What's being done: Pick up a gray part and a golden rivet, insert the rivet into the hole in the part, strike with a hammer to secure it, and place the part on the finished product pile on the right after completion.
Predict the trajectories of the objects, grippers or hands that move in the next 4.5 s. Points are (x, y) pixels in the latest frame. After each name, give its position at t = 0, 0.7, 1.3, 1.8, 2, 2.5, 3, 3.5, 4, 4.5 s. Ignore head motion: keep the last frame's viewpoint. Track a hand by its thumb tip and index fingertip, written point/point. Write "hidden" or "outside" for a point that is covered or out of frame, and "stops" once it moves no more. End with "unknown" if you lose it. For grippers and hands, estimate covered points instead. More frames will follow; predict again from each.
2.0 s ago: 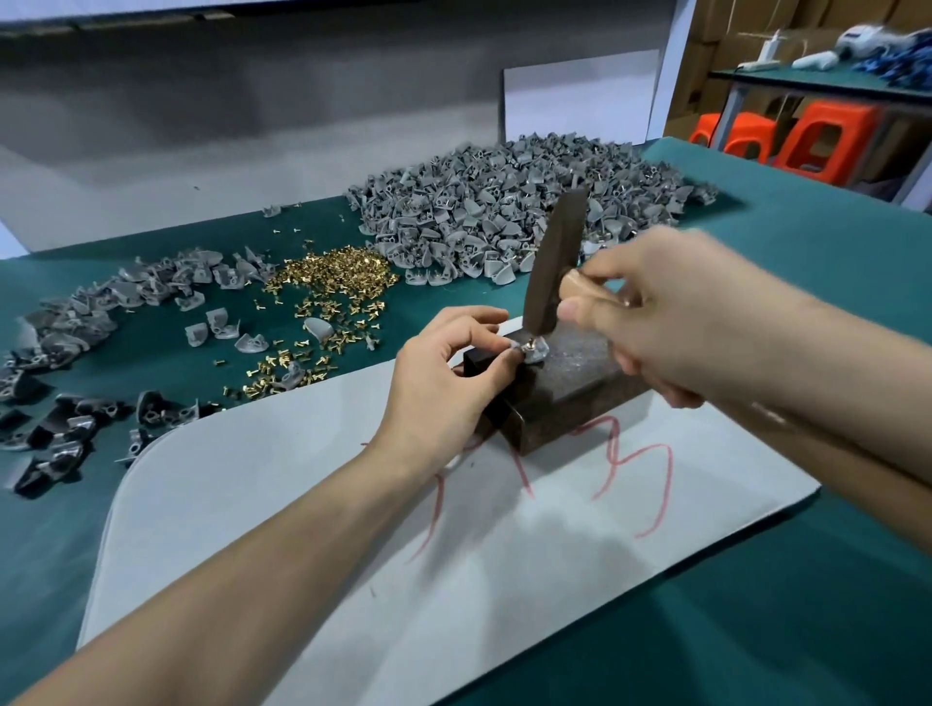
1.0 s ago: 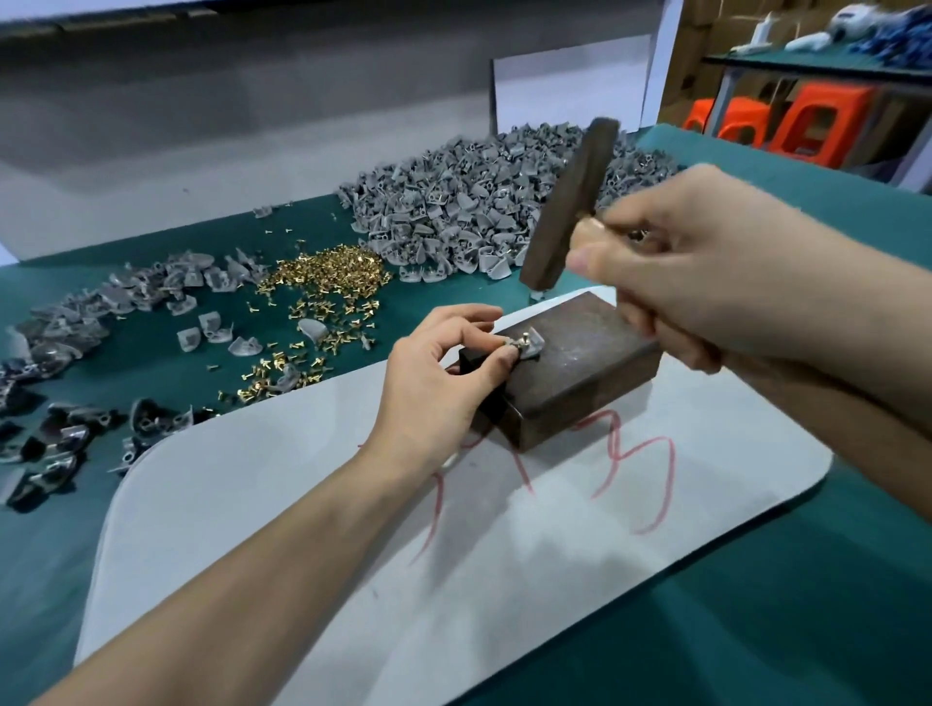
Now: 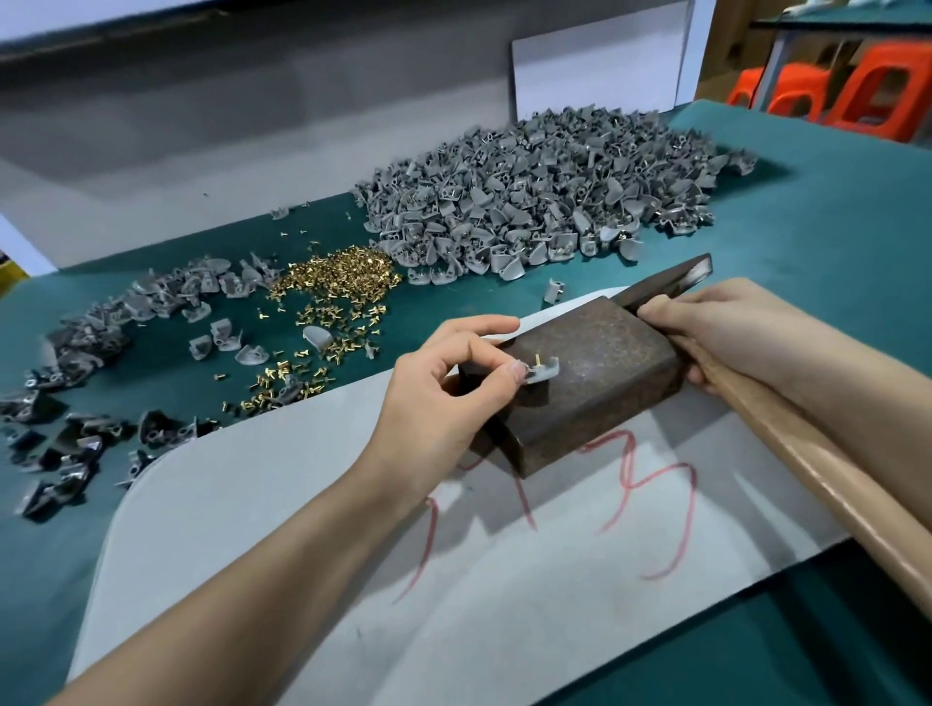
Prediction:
wooden-handled hammer: (757, 408) (787, 436) (790, 431) (800, 434) (792, 434) (783, 490) stops
gray part with golden rivet: (540, 371) (457, 201) hidden hidden hidden hidden hidden hidden hidden hidden
small gray plastic part: (317, 338) (317, 338) (317, 338) (317, 338) (315, 336) (467, 249) (575, 314) (578, 346) (584, 346) (570, 325)
small golden rivet: hidden hidden hidden hidden hidden hidden hidden (569, 303) (572, 315) (575, 326)
left hand: (517, 372)/(518, 389) (471, 197)/(459, 175) (311, 310)/(316, 307) (296, 290)/(317, 280) (299, 337)/(334, 329) (452, 262)/(473, 249) (562, 329)/(584, 298) (571, 312)/(559, 302) (576, 330)/(580, 304) (566, 318)/(579, 303)
right hand: (634, 303)/(645, 341) (641, 305)/(647, 346) (638, 301)/(642, 343) (638, 303)/(642, 341) (642, 301)/(643, 342) (641, 249)/(662, 290) (578, 326)/(588, 311) (574, 317)/(573, 300) (590, 323)/(602, 322) (575, 338)/(585, 335)

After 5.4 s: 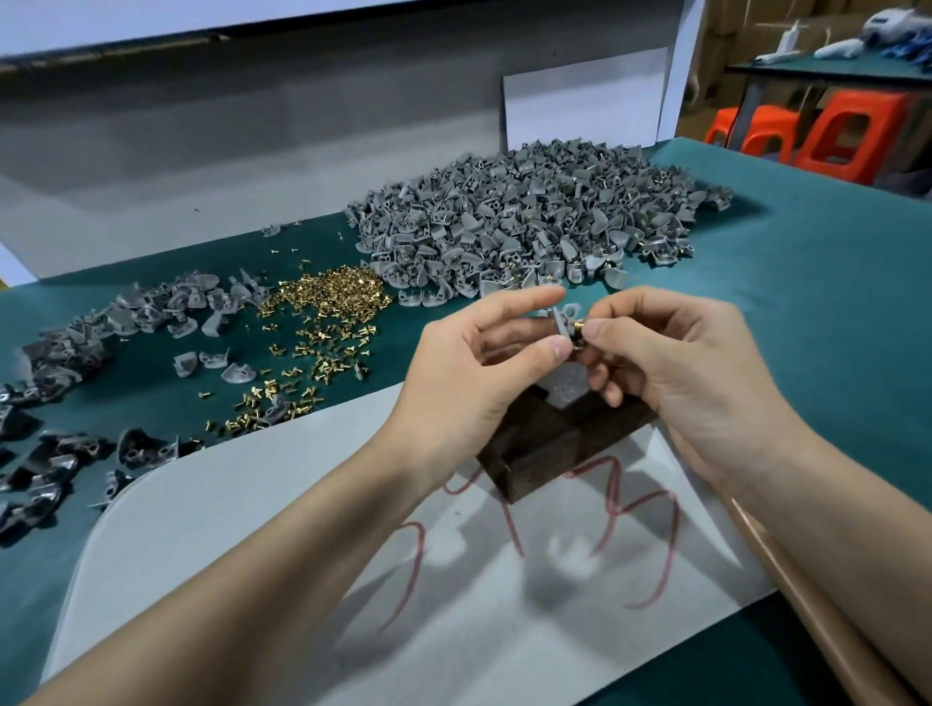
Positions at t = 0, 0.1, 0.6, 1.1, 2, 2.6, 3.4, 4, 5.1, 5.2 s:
wooden-handled hammer: (757, 542) (757, 542) (757, 542) (757, 542) (757, 542) (757, 542) (757, 542) (767, 465) (797, 515) (784, 520)
small gray plastic part: (565, 322) (566, 323) (567, 328) (567, 329) (564, 326) (568, 332) (560, 328) (538, 351) (539, 366) (533, 369)
small golden rivet: (580, 329) (579, 330) (578, 334) (576, 336) (575, 334) (579, 338) (574, 327) (545, 346) (539, 361) (534, 363)
left hand: (567, 348)/(572, 293) (567, 351)/(577, 308) (566, 354)/(578, 316) (566, 354)/(578, 315) (565, 351)/(576, 311) (566, 359)/(577, 316) (561, 354)/(570, 318) (543, 367)/(535, 352) (527, 371)/(518, 377) (527, 373)/(518, 379)
right hand: (574, 328)/(586, 335) (575, 328)/(584, 334) (573, 333)/(582, 339) (570, 330)/(580, 340) (571, 326)/(581, 335) (570, 334)/(581, 341) (578, 322)/(585, 335) (637, 358)/(689, 388) (564, 316)/(607, 335) (560, 328)/(602, 351)

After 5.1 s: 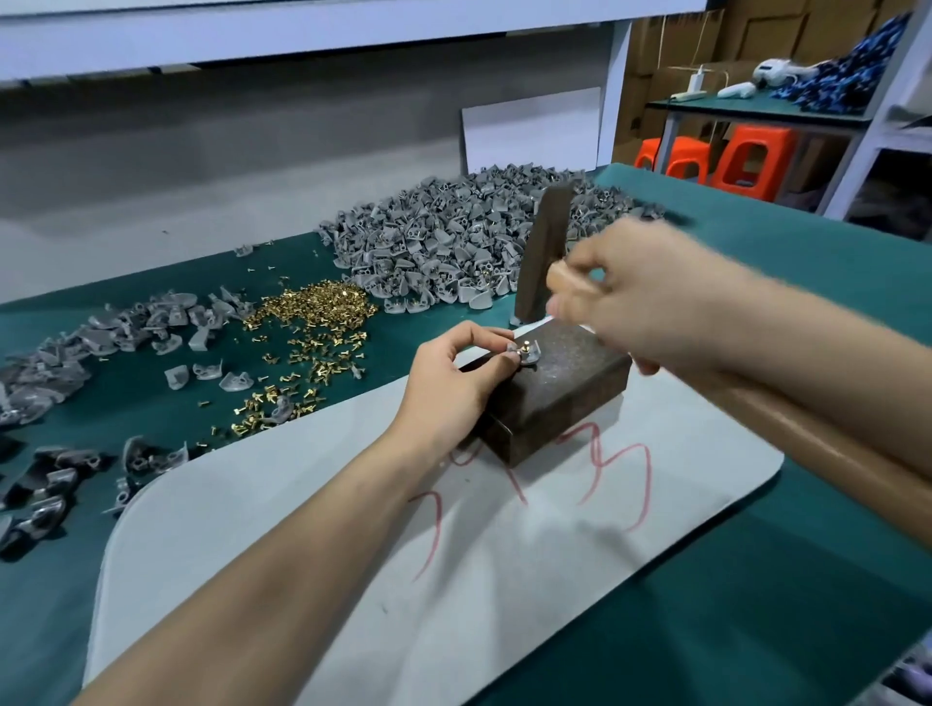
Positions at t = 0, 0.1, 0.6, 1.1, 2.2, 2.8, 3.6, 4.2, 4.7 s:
wooden-handled hammer: (735, 400) (727, 407) (729, 394) (740, 379) (666, 376) (686, 410) (726, 380) (693, 444) (693, 444)
small gray plastic part: (526, 351) (520, 354) (526, 356) (527, 353) (525, 352) (521, 339) (523, 357) (507, 351) (518, 330)
left hand: (514, 358)/(509, 361) (514, 359)/(509, 363) (515, 357)/(511, 364) (516, 359)/(512, 363) (514, 352)/(513, 362) (528, 348)/(526, 337) (520, 347)/(520, 343) (498, 344)/(505, 337) (520, 342)/(519, 331)
right hand: (550, 301)/(585, 315) (546, 312)/(582, 328) (552, 291)/(588, 323) (559, 289)/(597, 313) (580, 300)/(578, 334) (572, 318)/(602, 351) (598, 277)/(620, 301) (538, 334)/(523, 328) (528, 325)/(529, 329)

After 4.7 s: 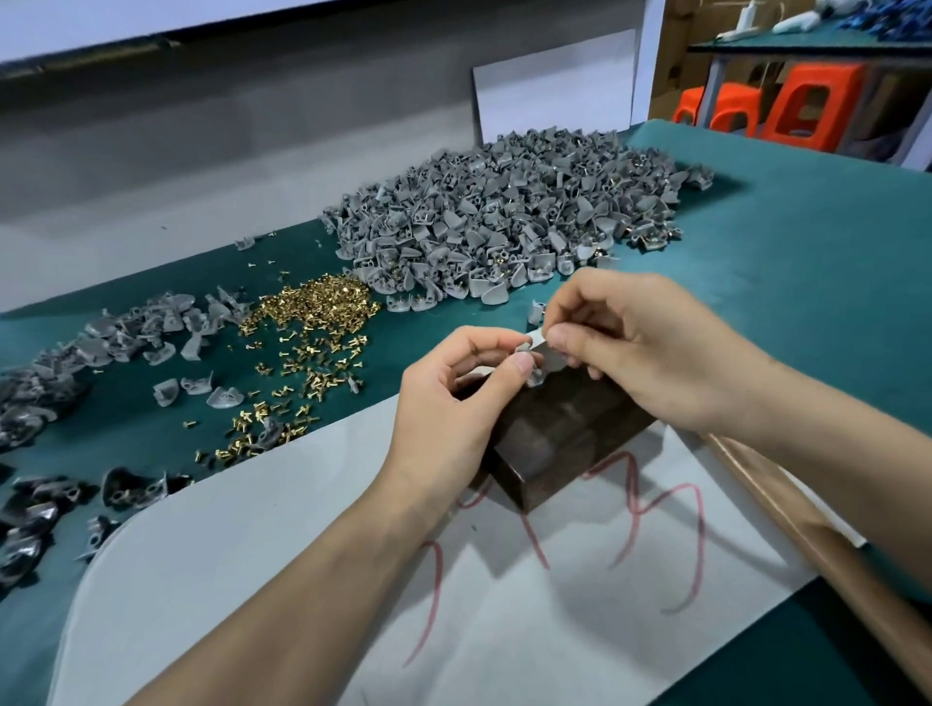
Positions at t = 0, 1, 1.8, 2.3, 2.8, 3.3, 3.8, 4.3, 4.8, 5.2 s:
small gray plastic part: (533, 344) (527, 356) (522, 332) (525, 333) (528, 335) (531, 347) (535, 348) (537, 349) (541, 352) (546, 360)
small golden rivet: hidden (529, 343) (534, 335) (535, 340) (538, 339) (542, 345) (546, 351) (555, 350) (554, 359) (553, 366)
left hand: (535, 360)/(535, 346) (527, 349)/(514, 334) (531, 353)/(516, 298) (541, 355)/(521, 304) (544, 360)/(529, 311) (547, 372)/(536, 332) (544, 367)/(527, 327) (559, 373)/(540, 334) (556, 382)/(541, 345) (555, 386)/(541, 345)
right hand: (546, 335)/(547, 343) (530, 348)/(530, 347) (531, 336)/(534, 340) (533, 340)/(536, 341) (533, 344)/(539, 350) (538, 352)/(544, 361) (555, 331)/(545, 347) (555, 346)/(552, 360) (545, 363)/(557, 373) (547, 366)/(558, 377)

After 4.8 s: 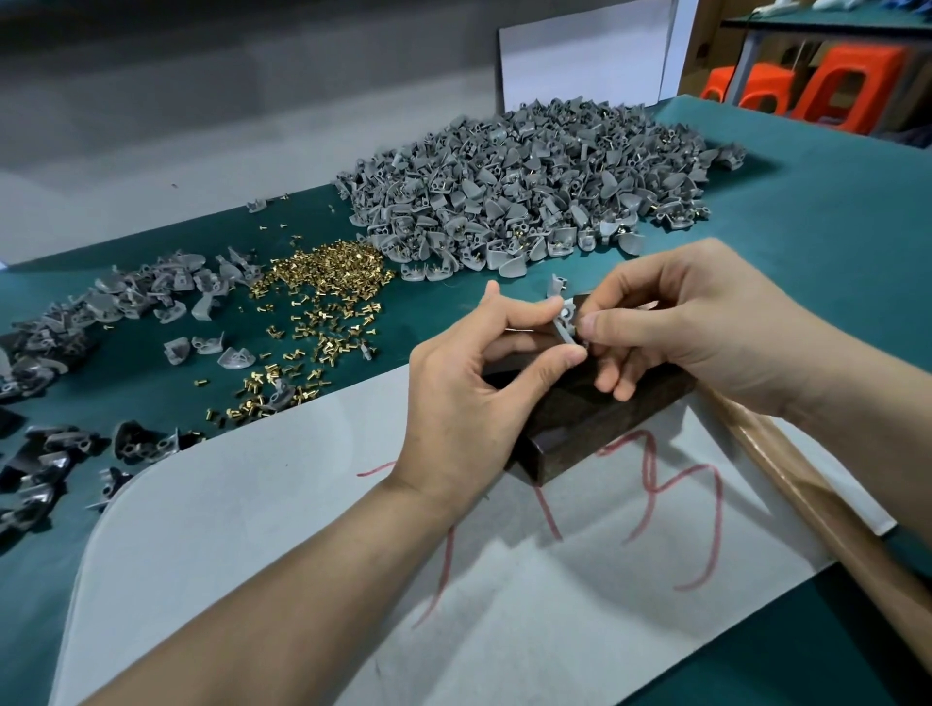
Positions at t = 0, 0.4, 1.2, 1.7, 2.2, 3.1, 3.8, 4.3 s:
wooden-handled hammer: (779, 463) (779, 463) (779, 459) (853, 380) (881, 443) (880, 459) (873, 412) (772, 448)
small gray plastic part: (565, 322) (568, 331) (547, 339) (566, 354) (571, 349) stops
small golden rivet: (578, 329) (576, 337) (549, 334) (565, 347) (569, 344) stops
left hand: (578, 353)/(565, 314) (576, 358)/(564, 315) (544, 343)/(525, 337) (548, 355)/(561, 348) (552, 357)/(542, 363) (553, 354)/(542, 362) (551, 355)/(542, 368) (551, 354)/(544, 373)
right hand: (568, 334)/(579, 344) (569, 337)/(581, 348) (636, 308)/(667, 329) (712, 242)/(667, 281) (600, 260)/(660, 310) (608, 246)/(644, 298) (613, 197)/(675, 265) (607, 314)/(619, 297)

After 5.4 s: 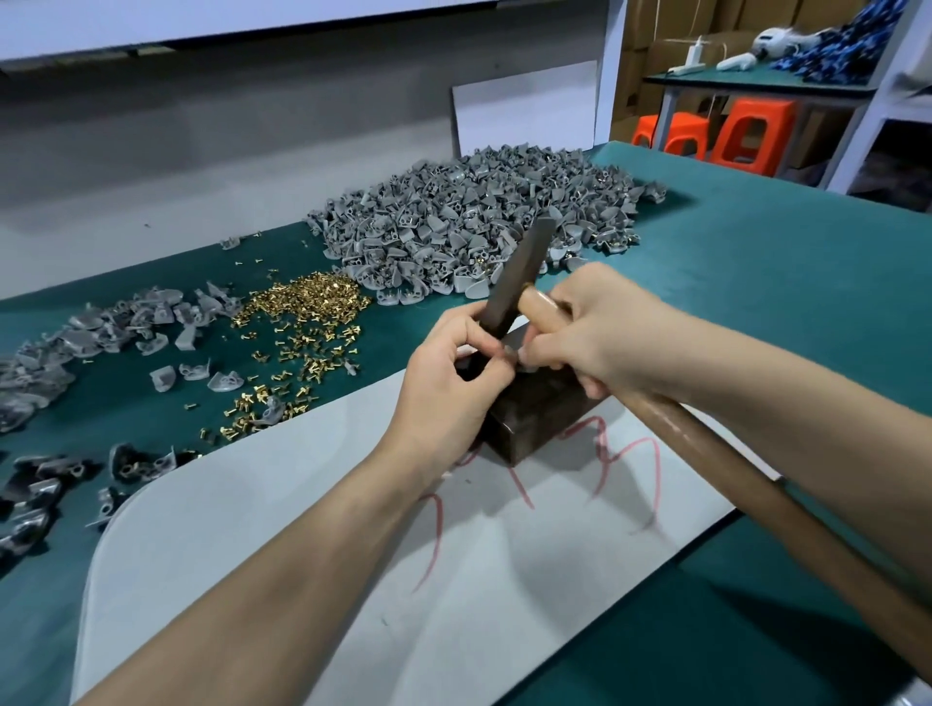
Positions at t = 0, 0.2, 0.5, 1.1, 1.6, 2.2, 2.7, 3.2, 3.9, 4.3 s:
wooden-handled hammer: (677, 429) (692, 420) (728, 413) (715, 421) (721, 399) (726, 406) (714, 408) (712, 403) (671, 440) (686, 434)
small gray plastic part: (513, 358) (505, 348) (509, 349) (512, 346) (509, 348) (516, 354) (505, 351) (499, 353) (492, 344) (503, 341)
left hand: (507, 358)/(502, 366) (490, 343)/(488, 351) (493, 338)/(493, 341) (509, 330)/(504, 344) (502, 332)/(500, 348) (496, 338)/(494, 345) (491, 338)/(488, 350) (486, 340)/(486, 347) (498, 354)/(493, 339) (507, 355)/(502, 334)
right hand: (523, 352)/(542, 358) (543, 333)/(573, 360) (568, 289)/(611, 319) (548, 298)/(585, 323) (556, 275)/(584, 310) (560, 268)/(589, 308) (551, 276)/(586, 314) (542, 294)/(566, 329) (549, 334)/(560, 364) (563, 327)/(587, 355)

